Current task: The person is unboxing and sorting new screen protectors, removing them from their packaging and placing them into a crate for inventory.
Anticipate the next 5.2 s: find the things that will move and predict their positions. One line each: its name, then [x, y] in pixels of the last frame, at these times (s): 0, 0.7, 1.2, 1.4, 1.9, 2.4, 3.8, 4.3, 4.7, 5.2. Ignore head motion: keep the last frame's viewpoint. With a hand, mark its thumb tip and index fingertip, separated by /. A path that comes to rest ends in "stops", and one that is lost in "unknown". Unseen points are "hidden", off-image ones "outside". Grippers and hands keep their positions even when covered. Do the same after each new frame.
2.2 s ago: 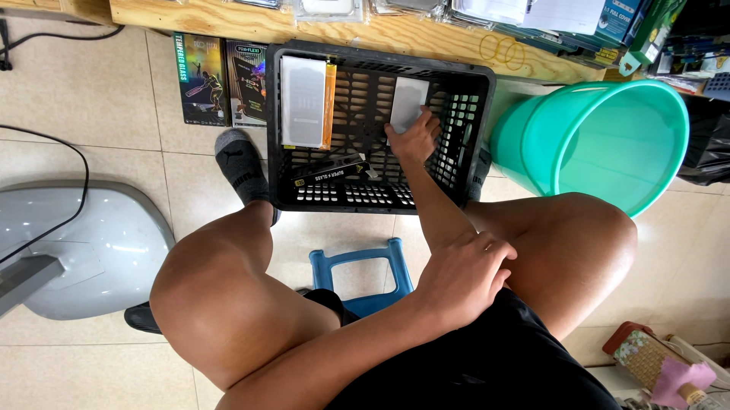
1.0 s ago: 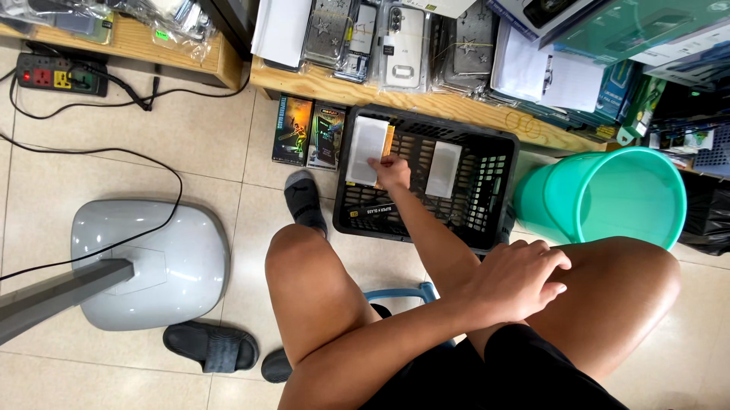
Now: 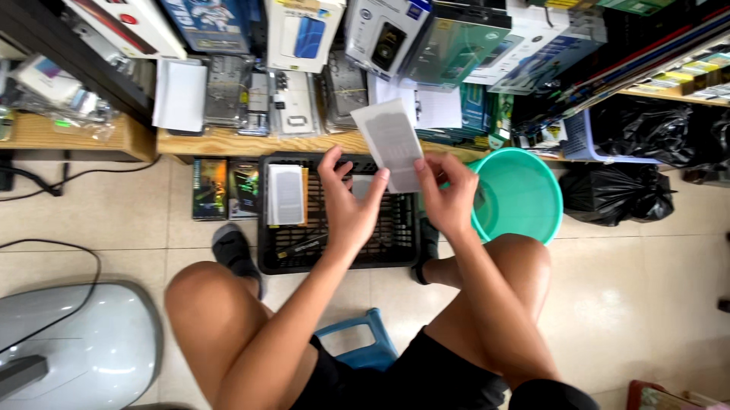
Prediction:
white translucent protector sleeve: [389, 143] [381, 164] [373, 179] [369, 181] [391, 193] [405, 220] [378, 154] [371, 144] [352, 154] [352, 155]
black glass screen protector: hidden hidden hidden hidden [400, 171] [429, 174] [405, 181] [391, 189] [379, 192] [368, 199]
left hand: [387, 173]/[338, 149] [388, 160]/[355, 146] [381, 170]/[361, 155] [390, 181]/[353, 152] [395, 220]/[379, 170] [406, 208]/[401, 206] [374, 164]/[385, 173] [398, 170]/[374, 180] [343, 151]/[359, 186] [372, 168]/[348, 162]
right hand: [419, 161]/[420, 160] [399, 183]/[396, 178] [391, 208]/[395, 205] [393, 219]/[393, 210] [411, 179]/[409, 183] [448, 160]/[445, 170] [433, 166]/[387, 172] [414, 173]/[379, 189] [403, 174]/[362, 194] [387, 190]/[359, 204]

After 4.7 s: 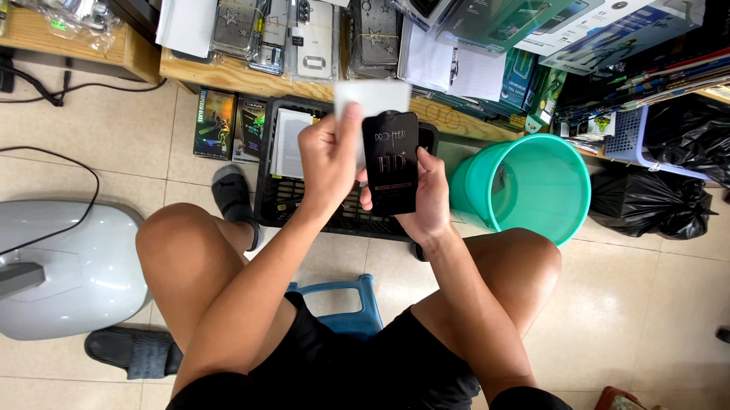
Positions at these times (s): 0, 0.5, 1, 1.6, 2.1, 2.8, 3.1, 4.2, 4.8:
white translucent protector sleeve: [365, 114] [365, 116] [366, 116] [363, 109] [384, 143] [373, 147] [371, 144] [376, 157] [364, 138]
black glass screen protector: [391, 163] [378, 168] [391, 171] [390, 172] [424, 144] [393, 130] [396, 132] [402, 141] [443, 137]
left hand: [356, 108]/[368, 153] [387, 134]/[361, 122] [367, 108]/[366, 132] [359, 101]/[364, 119] [372, 137]/[383, 162] [381, 127]/[394, 125] [382, 126]/[388, 137] [387, 137]/[390, 119] [333, 114]/[345, 101]
right hand: [423, 146]/[372, 161] [400, 161]/[366, 172] [417, 159]/[374, 168] [420, 161]/[374, 169] [449, 150]/[418, 133] [420, 154]/[421, 126] [426, 159]/[423, 136] [387, 167]/[427, 131] [456, 167]/[441, 135]

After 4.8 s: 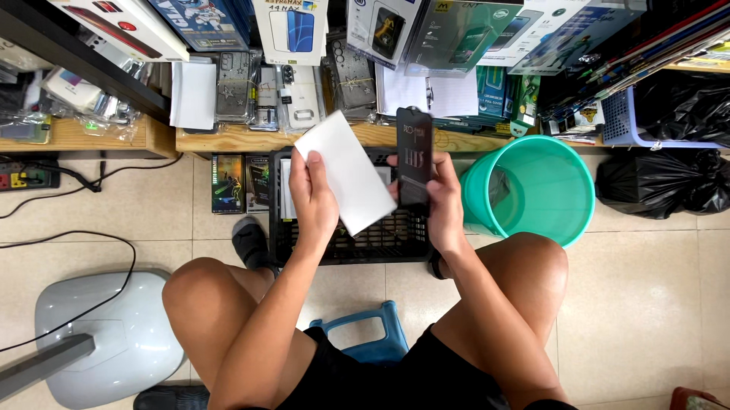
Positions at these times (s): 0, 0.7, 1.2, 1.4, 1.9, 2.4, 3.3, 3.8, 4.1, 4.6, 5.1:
white translucent protector sleeve: [346, 173] [344, 176] [343, 170] [363, 183] [394, 199] [401, 223] [382, 219] [375, 186] [378, 184] [377, 184] [367, 182]
black glass screen protector: [414, 159] [382, 176] [388, 180] [435, 155] [461, 151] [431, 159] hidden hidden hidden hidden hidden
left hand: [314, 158]/[324, 145] [349, 156]/[363, 176] [352, 156]/[353, 166] [352, 164]/[359, 176] [390, 197]/[393, 200] [407, 210]/[400, 224] [390, 187]/[383, 203] [356, 161]/[363, 157] [342, 157]/[356, 149] [348, 156]/[354, 149] [337, 153]/[342, 151]
right hand: [430, 184]/[413, 158] [412, 172]/[367, 182] [420, 177]/[375, 184] [462, 155]/[411, 153] [439, 163]/[442, 152] [428, 167]/[417, 159] [417, 173]/[397, 176] [402, 188]/[403, 191] [402, 192]/[404, 195] [396, 190]/[400, 196] [389, 185]/[394, 189]

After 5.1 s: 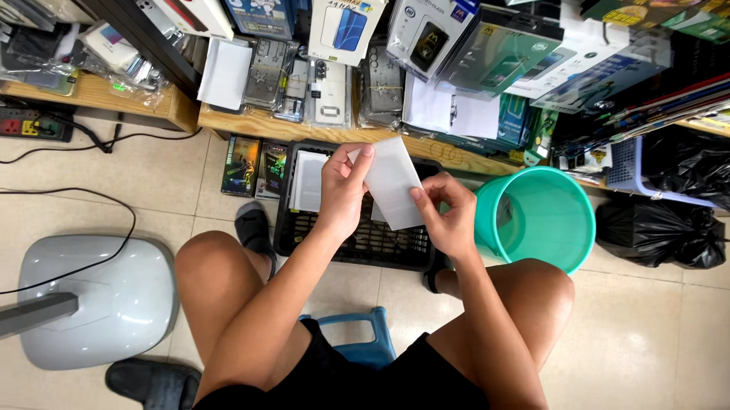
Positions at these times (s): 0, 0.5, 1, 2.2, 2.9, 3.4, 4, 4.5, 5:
white translucent protector sleeve: [392, 182] [395, 176] [398, 177] [392, 206] [389, 204] stops
left hand: [368, 150]/[372, 149] [369, 153]/[369, 147] [386, 156]/[379, 140] [438, 247]/[445, 248] [444, 283]/[446, 278] [445, 280]/[442, 277] [445, 276]/[441, 277] [446, 277]/[440, 277] [447, 289]/[442, 287]
right hand: [414, 188]/[419, 193] [419, 180]/[421, 180] [419, 189]/[425, 191] [401, 205]/[405, 207] [395, 206]/[398, 208] [370, 205]/[400, 198] [373, 207]/[400, 202] [372, 205]/[401, 200] [384, 222]/[385, 236]

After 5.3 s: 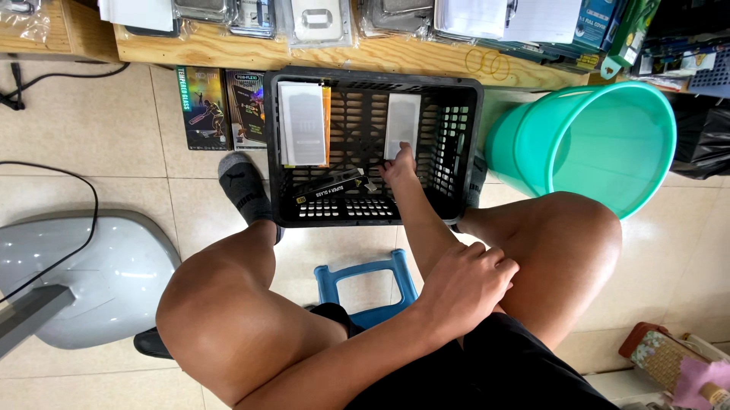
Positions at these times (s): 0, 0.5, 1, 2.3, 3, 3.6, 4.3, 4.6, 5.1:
white translucent protector sleeve: [302, 123] [302, 123] [302, 123] [303, 124] [319, 121] [498, 130] [447, 181] [441, 185] [449, 190]
left hand: [508, 283]/[500, 278] [507, 277]/[500, 274] [507, 276]/[504, 275] [499, 280]/[499, 266] [500, 273]/[502, 254] [478, 157]/[389, 100] [450, 121]/[391, 84] [440, 129]/[382, 98] [414, 124]/[396, 112]
right hand: [401, 140]/[403, 158] [408, 138]/[397, 146] [410, 137]/[397, 144] [312, 148]/[323, 142] [331, 136]/[337, 136] [545, 165]/[531, 156] [481, 235]/[487, 230] [479, 241]/[489, 246] [499, 235]/[509, 238]

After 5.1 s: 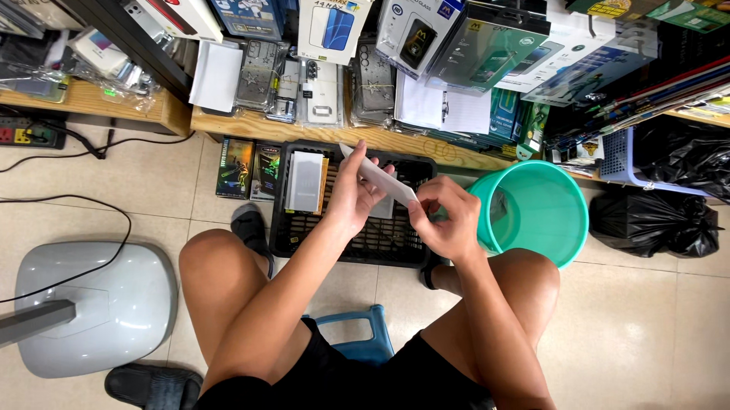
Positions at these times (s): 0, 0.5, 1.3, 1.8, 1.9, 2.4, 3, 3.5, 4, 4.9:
white translucent protector sleeve: [380, 177] [385, 178] [385, 161] [414, 211] [417, 214] [418, 226] [392, 194] [382, 163] [386, 152] [369, 164]
black glass screen protector: hidden hidden hidden hidden [439, 172] [463, 164] [484, 161] [413, 181] [417, 177] [391, 158]
left hand: [363, 144]/[361, 155] [357, 144]/[360, 154] [371, 153]/[383, 158] [417, 204]/[419, 208] [421, 207]/[422, 210] [424, 210]/[425, 216] [383, 186]/[387, 192] [391, 170]/[393, 186] [397, 160]/[394, 186] [375, 156]/[381, 165]
right hand: [407, 199]/[414, 203] [413, 195]/[422, 207] [405, 200]/[408, 197] [446, 171]/[441, 175] [450, 170]/[447, 177] [476, 181]/[458, 151] [522, 152]/[473, 135] [442, 167]/[394, 174] [450, 167]/[391, 184] [405, 178]/[417, 154]

